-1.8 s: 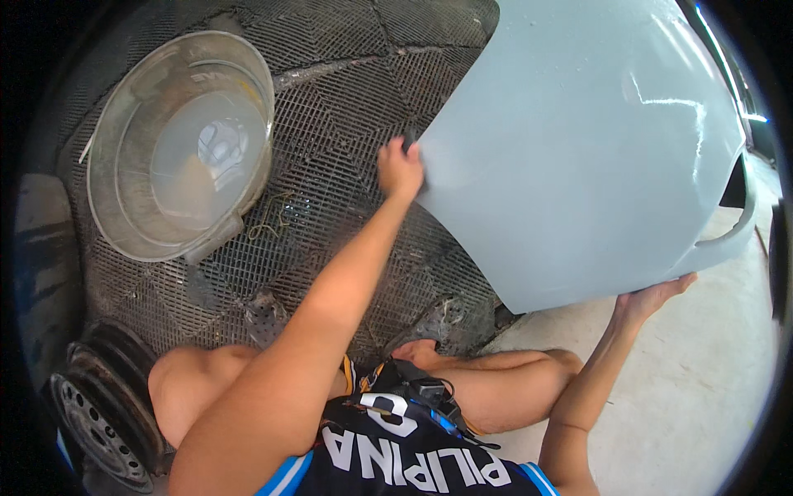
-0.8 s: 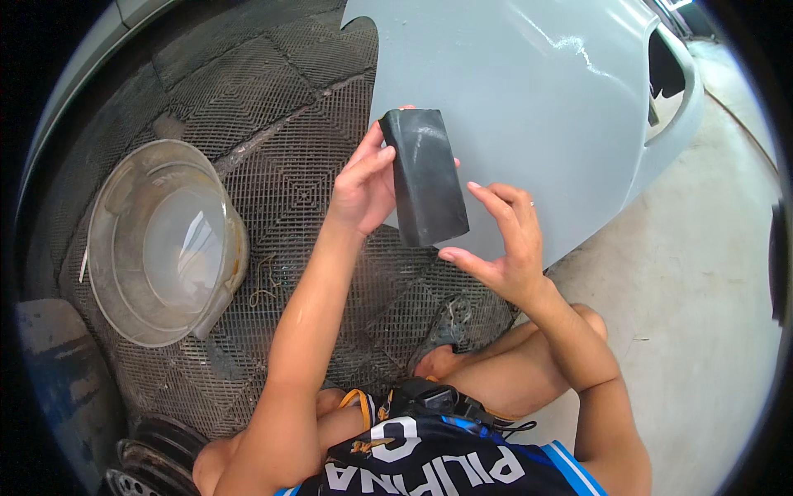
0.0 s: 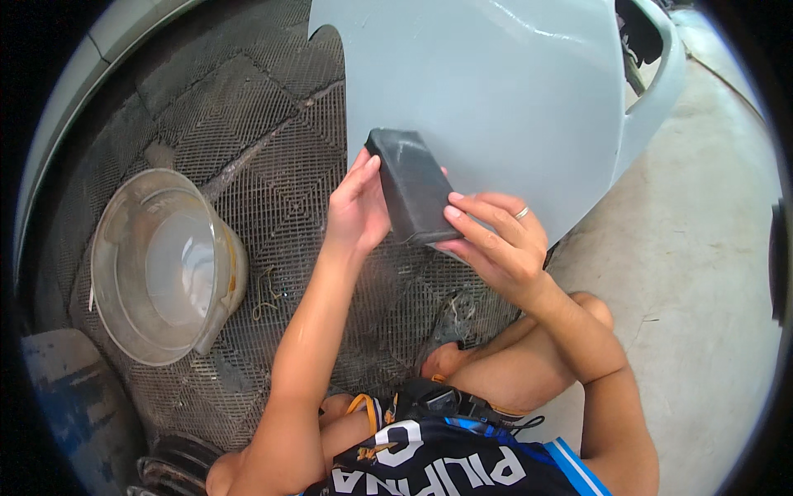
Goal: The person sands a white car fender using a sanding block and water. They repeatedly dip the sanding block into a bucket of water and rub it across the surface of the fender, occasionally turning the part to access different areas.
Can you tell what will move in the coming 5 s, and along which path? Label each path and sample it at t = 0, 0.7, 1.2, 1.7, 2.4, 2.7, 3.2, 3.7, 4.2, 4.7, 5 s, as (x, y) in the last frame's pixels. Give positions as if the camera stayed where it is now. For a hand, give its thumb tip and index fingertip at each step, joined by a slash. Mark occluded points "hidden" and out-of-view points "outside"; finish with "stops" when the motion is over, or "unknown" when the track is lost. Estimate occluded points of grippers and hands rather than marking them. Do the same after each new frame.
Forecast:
black sanding block wrapped in sandpaper: (414, 186) (445, 179) (145, 220) (167, 255) (156, 217) (150, 188) (486, 182) (513, 141) (448, 10) (438, 123) (431, 186)
left hand: (369, 152)/(406, 139) (450, 214)/(460, 138) (165, 219)/(167, 179) (169, 261)/(163, 237) (187, 262)/(183, 250) (170, 167)/(161, 131) (497, 156)/(513, 144) (497, 131)/(516, 113) (445, 54)/(452, 26) (473, 20)/outside (434, 166)/(444, 139)
right hand: (448, 246)/(452, 210) (484, 194)/(482, 176) (393, 225)/(387, 194) (203, 253)/(198, 239) (347, 1)/outside (682, 123)/(659, 112) (656, 125)/(613, 109) (655, 124)/(611, 109) (653, 127)/(619, 109) (660, 129)/(625, 110) (664, 130)/(633, 107)

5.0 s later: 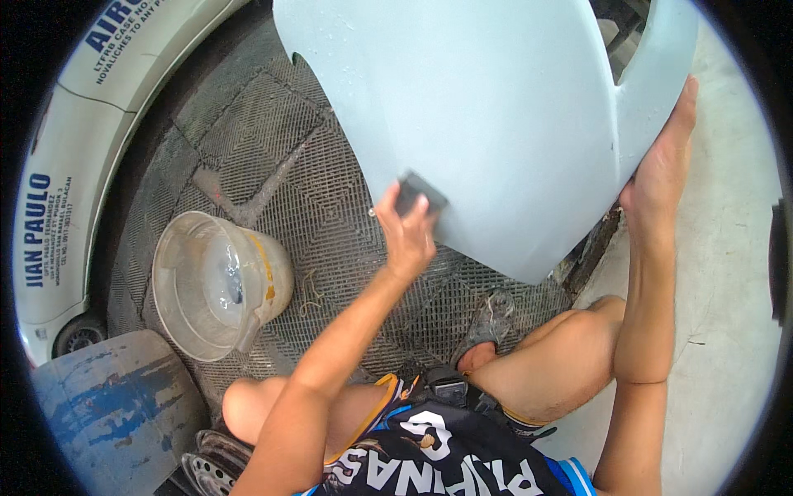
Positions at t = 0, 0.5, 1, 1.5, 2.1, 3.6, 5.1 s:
black sanding block wrapped in sandpaper: (419, 197) (365, 6) (388, 10) outside (182, 195) (239, 279) (386, 333)
left hand: (426, 172)/(419, 147) (407, 42)/(402, 15) (445, 60)/(441, 32) (405, 19)/outside (183, 190)/(163, 183) (231, 259)/(242, 261) (247, 310)/(249, 317)
right hand: (695, 89)/(653, 61) (686, 87)/(630, 63) (691, 80)/(614, 65) (672, 76)/(602, 79) (672, 93)/(624, 85) (360, 254)/(373, 244) (416, 339)/(410, 305)

